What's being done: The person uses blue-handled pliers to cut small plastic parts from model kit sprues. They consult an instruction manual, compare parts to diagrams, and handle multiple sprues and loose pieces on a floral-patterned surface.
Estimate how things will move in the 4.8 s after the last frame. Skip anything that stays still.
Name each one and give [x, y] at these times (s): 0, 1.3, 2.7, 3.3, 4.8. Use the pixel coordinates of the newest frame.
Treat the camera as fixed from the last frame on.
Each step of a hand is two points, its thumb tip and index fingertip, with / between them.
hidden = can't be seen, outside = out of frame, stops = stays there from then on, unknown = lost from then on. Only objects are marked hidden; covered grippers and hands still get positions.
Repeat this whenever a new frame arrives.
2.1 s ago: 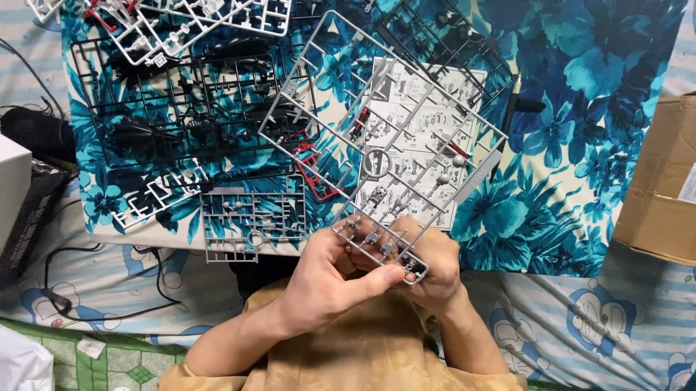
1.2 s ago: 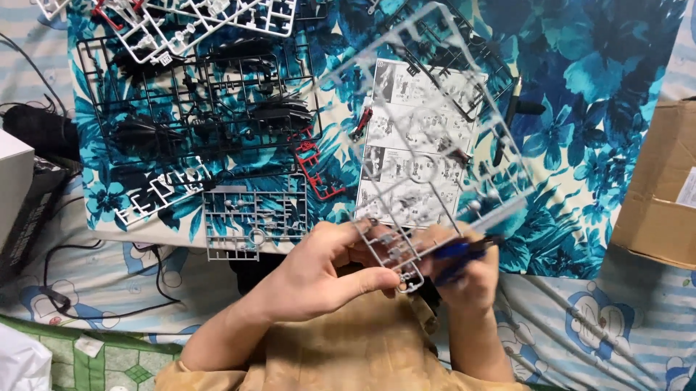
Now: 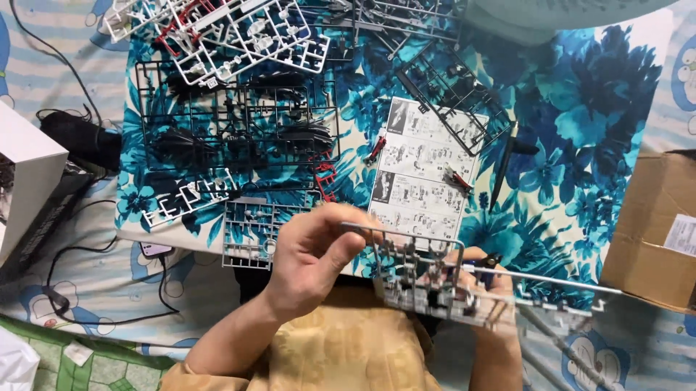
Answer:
large light grey sprue with ring: [462, 285] [404, 338] [401, 289] [417, 281] [407, 342]
blue-handled pliers: [478, 268] [421, 276] [464, 279] [471, 261] [427, 295]
left hand: [362, 244]/[378, 235] [415, 285]/[412, 285] [405, 231]/[402, 228] [417, 217]/[410, 211] [411, 277]/[414, 300]
right hand: [465, 269]/[464, 258] [396, 301]/[403, 262] [430, 283]/[424, 264] [442, 267]/[438, 253] [420, 297]/[389, 254]

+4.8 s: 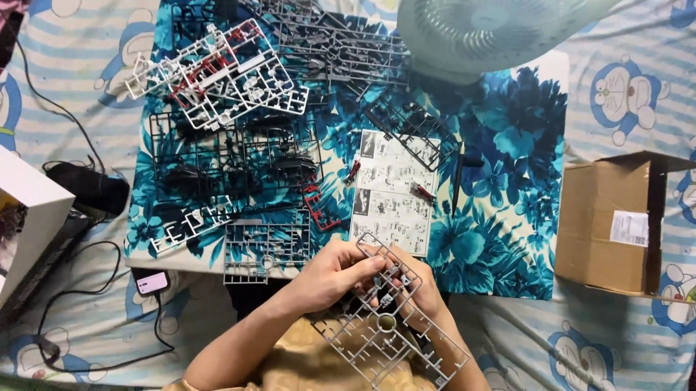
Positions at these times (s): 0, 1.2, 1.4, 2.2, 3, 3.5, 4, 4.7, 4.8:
large light grey sprue with ring: [388, 318] [395, 325] [396, 326] [400, 327] [410, 330] [409, 328] [417, 316] [425, 306] [425, 306]
blue-handled pliers: [402, 280] [406, 291] [407, 292] [412, 294] [411, 285] [407, 284] hidden hidden hidden
left hand: [386, 263]/[391, 284] [394, 270]/[405, 279] [395, 272]/[407, 279] [398, 276]/[407, 291] [407, 282]/[419, 298] [405, 279]/[417, 296] [412, 260]/[417, 276] [412, 247]/[416, 263] [414, 246]/[420, 262]
right hand: [395, 279]/[369, 252] [396, 290]/[378, 274] [397, 290]/[380, 276] [374, 304]/[388, 296] [389, 305]/[379, 272] [389, 292]/[375, 271] [402, 274]/[379, 259] [411, 251]/[390, 249] [412, 256]/[389, 248]

